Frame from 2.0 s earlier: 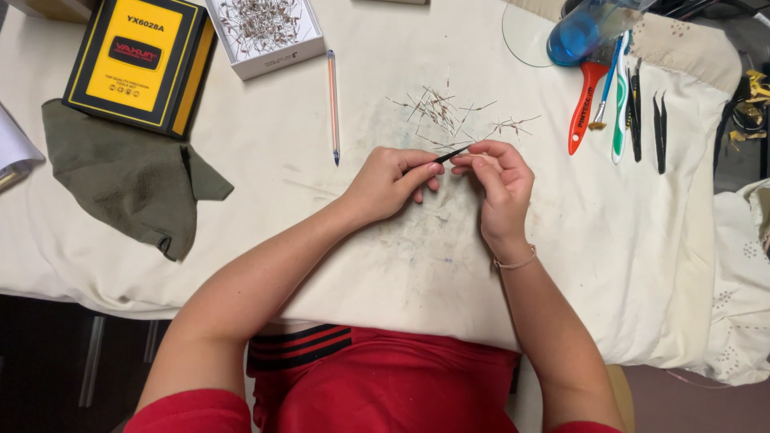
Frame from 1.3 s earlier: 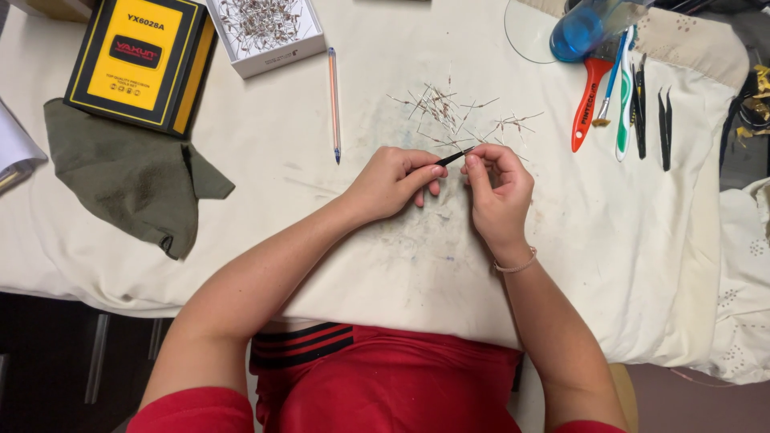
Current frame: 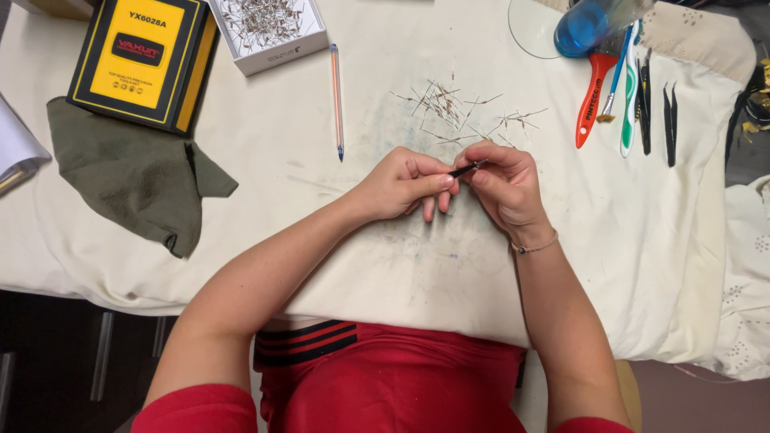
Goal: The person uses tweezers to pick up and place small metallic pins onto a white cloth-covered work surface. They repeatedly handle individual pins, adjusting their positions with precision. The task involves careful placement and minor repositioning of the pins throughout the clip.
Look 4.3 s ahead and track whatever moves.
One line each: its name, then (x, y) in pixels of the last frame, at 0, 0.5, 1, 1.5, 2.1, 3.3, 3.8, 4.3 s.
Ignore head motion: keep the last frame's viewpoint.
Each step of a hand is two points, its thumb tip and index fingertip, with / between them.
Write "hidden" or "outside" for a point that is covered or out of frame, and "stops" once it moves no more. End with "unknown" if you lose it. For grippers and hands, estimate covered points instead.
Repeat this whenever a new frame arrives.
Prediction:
black straight tweezers: (460, 172) (461, 173) (463, 176) (463, 178) (465, 182) (263, 47) (428, 119) (446, 149)
thin metal pin: hidden hidden hidden hidden hidden hidden (482, 136) (454, 157)
left hand: (451, 182)/(462, 187) (452, 184)/(463, 191) (453, 186)/(465, 190) (454, 188)/(466, 193) (456, 191)/(468, 195) (240, 10)/(280, 12) (429, 137)/(436, 131) (445, 166)/(452, 152)
right hand: (472, 176)/(470, 152) (463, 177)/(474, 155) (462, 183)/(470, 150) (466, 187)/(465, 158) (465, 191)/(461, 176) (493, 147)/(496, 138) (489, 140)/(486, 139) (458, 161)/(456, 159)

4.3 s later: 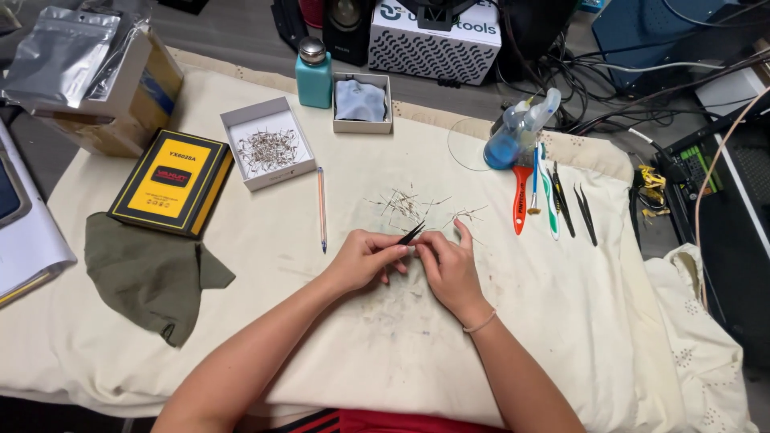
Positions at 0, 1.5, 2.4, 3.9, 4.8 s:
black straight tweezers: (408, 237) (406, 239) (408, 245) (414, 261) (417, 260)
thin metal pin: (415, 243) (431, 231) (425, 237) (426, 257) (427, 255)
left hand: (408, 250)/(413, 239) (403, 250)/(412, 240) (402, 251)/(413, 244) (408, 267)/(418, 271) (411, 266)/(421, 270)
right hand: (418, 245)/(416, 244) (437, 239)/(435, 233) (428, 244)/(426, 240) (428, 269)/(420, 244) (423, 260)/(428, 250)

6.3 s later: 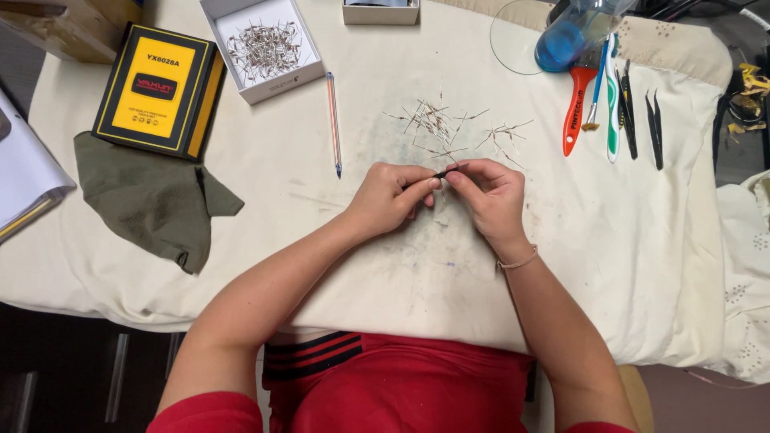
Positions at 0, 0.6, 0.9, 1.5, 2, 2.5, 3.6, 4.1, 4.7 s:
black straight tweezers: (439, 176) (442, 176) (442, 175) (442, 173) (441, 171) (445, 182) (450, 196) (448, 182) (444, 177)
thin metal pin: (455, 168) (460, 170) (462, 168) (463, 163) (463, 161) (462, 173) (467, 191) (465, 176) (466, 166)
left hand: (431, 183)/(444, 181) (431, 182)/(443, 181) (429, 182)/(441, 181) (432, 182)/(444, 181) (431, 180)/(443, 181) (436, 191)/(448, 197) (439, 204)/(448, 214) (438, 191)/(449, 193) (434, 186)/(446, 188)
right hand: (449, 176)/(452, 166) (451, 174)/(455, 171) (452, 174)/(455, 172) (453, 169)/(457, 167) (453, 171)/(457, 170) (462, 181)/(470, 150) (461, 206)/(453, 171) (465, 182)/(465, 172) (461, 171)/(464, 171)

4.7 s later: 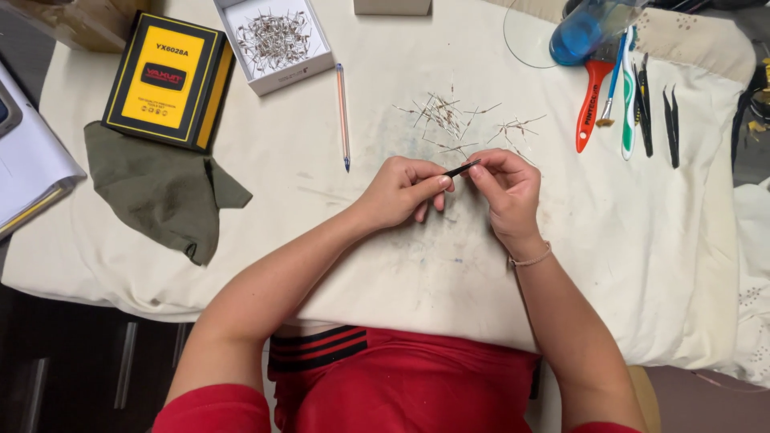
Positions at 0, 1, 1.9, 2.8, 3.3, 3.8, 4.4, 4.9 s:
black straight tweezers: (455, 172) (460, 188) (460, 197) (459, 187) (288, 83) (287, 86) (448, 158) (445, 161)
thin metal pin: (478, 161) (480, 181) (478, 189) (479, 178) (288, 18) hidden hidden hidden
thin metal pin: hidden hidden hidden hidden hidden hidden (479, 149) (451, 177)
left hand: (444, 181)/(456, 184) (450, 197)/(458, 207) (451, 204)/(459, 214) (451, 193)/(459, 202) (289, 56)/(302, 65) (275, 51)/(303, 55) (447, 169)/(456, 155) (444, 173)/(450, 159)
right hand: (472, 167)/(476, 166) (474, 194)/(471, 157) (476, 204)/(463, 174) (473, 196)/(458, 155) (497, 157)/(496, 142) (493, 154)/(489, 146) (487, 153)/(484, 153) (445, 178)/(463, 175)

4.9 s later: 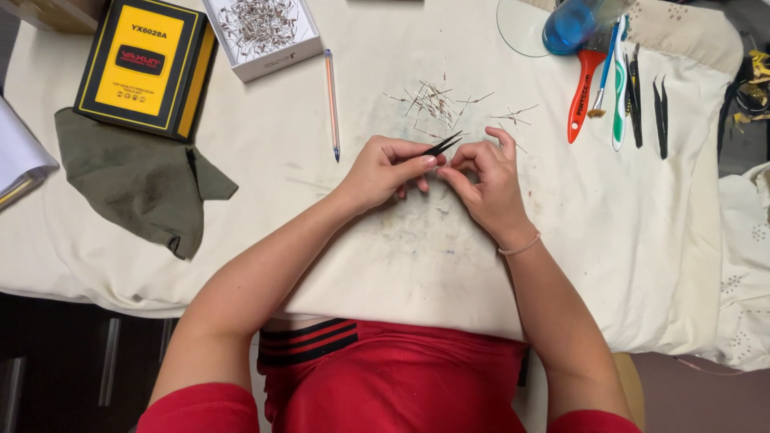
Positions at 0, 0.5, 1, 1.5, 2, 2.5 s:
black straight tweezers: (437, 149) (436, 142) (437, 152) (439, 152) (441, 153) (453, 175)
thin metal pin: (443, 166) (485, 133) (476, 126) (462, 141) (462, 140) (470, 164)
left hand: (436, 162)/(442, 148) (433, 155)/(440, 143) (434, 164)/(442, 152) (433, 165)/(442, 155) (431, 165)/(443, 162) (442, 186)/(455, 188)
right hand: (437, 167)/(455, 164) (493, 138)/(493, 125) (488, 143)/(490, 129) (471, 153)/(471, 141) (465, 155)/(467, 143) (479, 175)/(474, 151)

